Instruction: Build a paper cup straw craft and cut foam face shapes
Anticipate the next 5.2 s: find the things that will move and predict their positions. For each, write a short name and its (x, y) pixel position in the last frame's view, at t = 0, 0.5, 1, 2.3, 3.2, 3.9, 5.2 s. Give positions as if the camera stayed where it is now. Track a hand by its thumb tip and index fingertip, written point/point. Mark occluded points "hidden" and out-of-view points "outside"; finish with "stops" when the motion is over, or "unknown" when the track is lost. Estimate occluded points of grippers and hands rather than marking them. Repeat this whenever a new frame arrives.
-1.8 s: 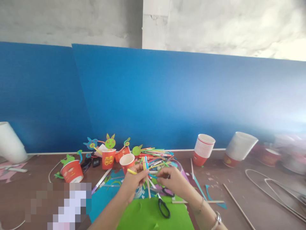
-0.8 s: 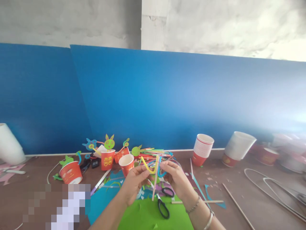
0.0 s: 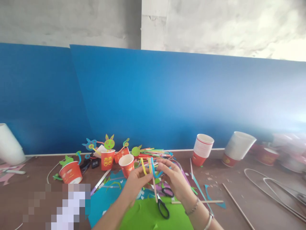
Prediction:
red paper cup: (127, 165) (127, 165) (127, 165) (127, 165) (139, 173) stops
yellow, blue and pink straw bundle: (153, 174) (150, 176) (151, 175) (156, 185) (147, 165) (143, 171) (142, 174)
left hand: (156, 174)/(155, 172) (154, 175)/(151, 177) (154, 176)/(150, 176) (151, 170)/(150, 178) (138, 183)/(135, 165) (141, 187)/(139, 167) (142, 184)/(140, 167)
right hand: (159, 164)/(158, 164) (153, 173)/(156, 180) (154, 169)/(157, 174) (154, 169)/(157, 178) (153, 162)/(151, 162) (148, 170)/(144, 170) (148, 173)/(144, 172)

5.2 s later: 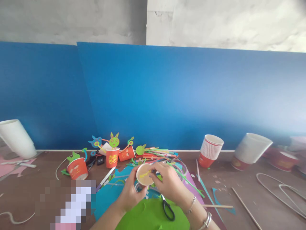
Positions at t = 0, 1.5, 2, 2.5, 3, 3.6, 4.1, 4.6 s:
yellow, blue and pink straw bundle: (147, 174) (145, 180) (150, 170) (149, 169) (146, 175) (146, 175) (146, 174) (152, 175)
right hand: (153, 173)/(149, 172) (151, 180)/(148, 178) (155, 172)/(152, 170) (153, 171)/(151, 169) (150, 176)/(147, 175) (151, 178)/(147, 177) (150, 177)/(147, 176) (154, 173)/(150, 174)

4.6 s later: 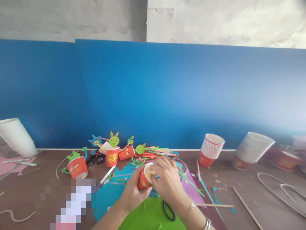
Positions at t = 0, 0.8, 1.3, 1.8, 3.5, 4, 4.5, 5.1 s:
red paper cup: (146, 177) (153, 179) (153, 179) (144, 178) (141, 176) (144, 179) stops
yellow, blue and pink straw bundle: (152, 174) (168, 167) hidden hidden (151, 185) hidden hidden hidden
left hand: (149, 186)/(148, 167) (150, 188)/(140, 170) (150, 186)/(142, 168) (136, 167)/(140, 166) (133, 165)/(141, 166) (133, 170)/(138, 167) (132, 167)/(140, 168) (134, 168)/(142, 169)
right hand: (154, 172)/(150, 173) (154, 181)/(153, 183) unknown

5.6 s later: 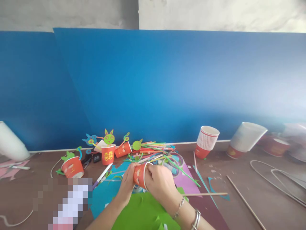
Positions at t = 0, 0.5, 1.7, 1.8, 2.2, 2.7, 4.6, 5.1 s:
red paper cup: (141, 176) (141, 174) (130, 163) (132, 164) (138, 167) (141, 171) hidden (155, 189)
wooden stick: (200, 194) (200, 194) (200, 194) (200, 194) (167, 175) (170, 179) (154, 175) (152, 186)
left hand: (137, 168)/(141, 167) (134, 165)/(141, 166) (137, 168)/(129, 161) (138, 169)/(132, 162) (143, 175)/(137, 162) (147, 180)/(140, 163) unknown
right hand: (149, 170)/(149, 178) (149, 168)/(149, 177) (175, 179)/(169, 180) (186, 189)/(177, 188) (171, 174)/(165, 175) (153, 167)/(145, 166) (154, 171)/(151, 176) (154, 157)/(156, 169)

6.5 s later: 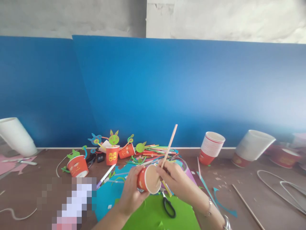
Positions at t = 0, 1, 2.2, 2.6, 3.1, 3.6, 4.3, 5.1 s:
red paper cup: (150, 179) (149, 183) (128, 162) (133, 165) (142, 169) (145, 175) (149, 179) (149, 179)
yellow, blue and pink straw bundle: (166, 188) (166, 188) (166, 188) (154, 184) (168, 179) (160, 191) (168, 198) (169, 206)
wooden stick: (168, 152) (156, 160) (192, 185) (192, 192) stops
left hand: (150, 187)/(144, 167) (152, 189)/(148, 171) (135, 165)/(129, 161) (140, 171)/(132, 163) (145, 175)/(137, 162) (151, 183)/(145, 165) (151, 189)/(149, 169) (153, 190)/(150, 171)
right hand: (158, 167)/(159, 176) (157, 180)/(159, 187) (193, 175)/(192, 177) (160, 184)/(155, 183) (162, 168)/(161, 167) (154, 181)/(148, 175) (156, 182)/(162, 187) (156, 176)/(155, 183)

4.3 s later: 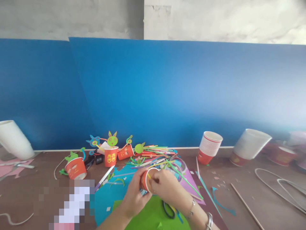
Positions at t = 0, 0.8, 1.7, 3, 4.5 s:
yellow, blue and pink straw bundle: (165, 198) (163, 207) (168, 214) (167, 213) (164, 210)
left hand: (150, 190)/(148, 170) (152, 191)/(148, 171) (151, 192)/(149, 171) (150, 188)/(147, 171) (147, 184)/(147, 170)
right hand: (155, 182)/(160, 187) (154, 176)/(154, 184) (153, 175)/(151, 183) (153, 176)/(151, 184) (151, 173)/(152, 180)

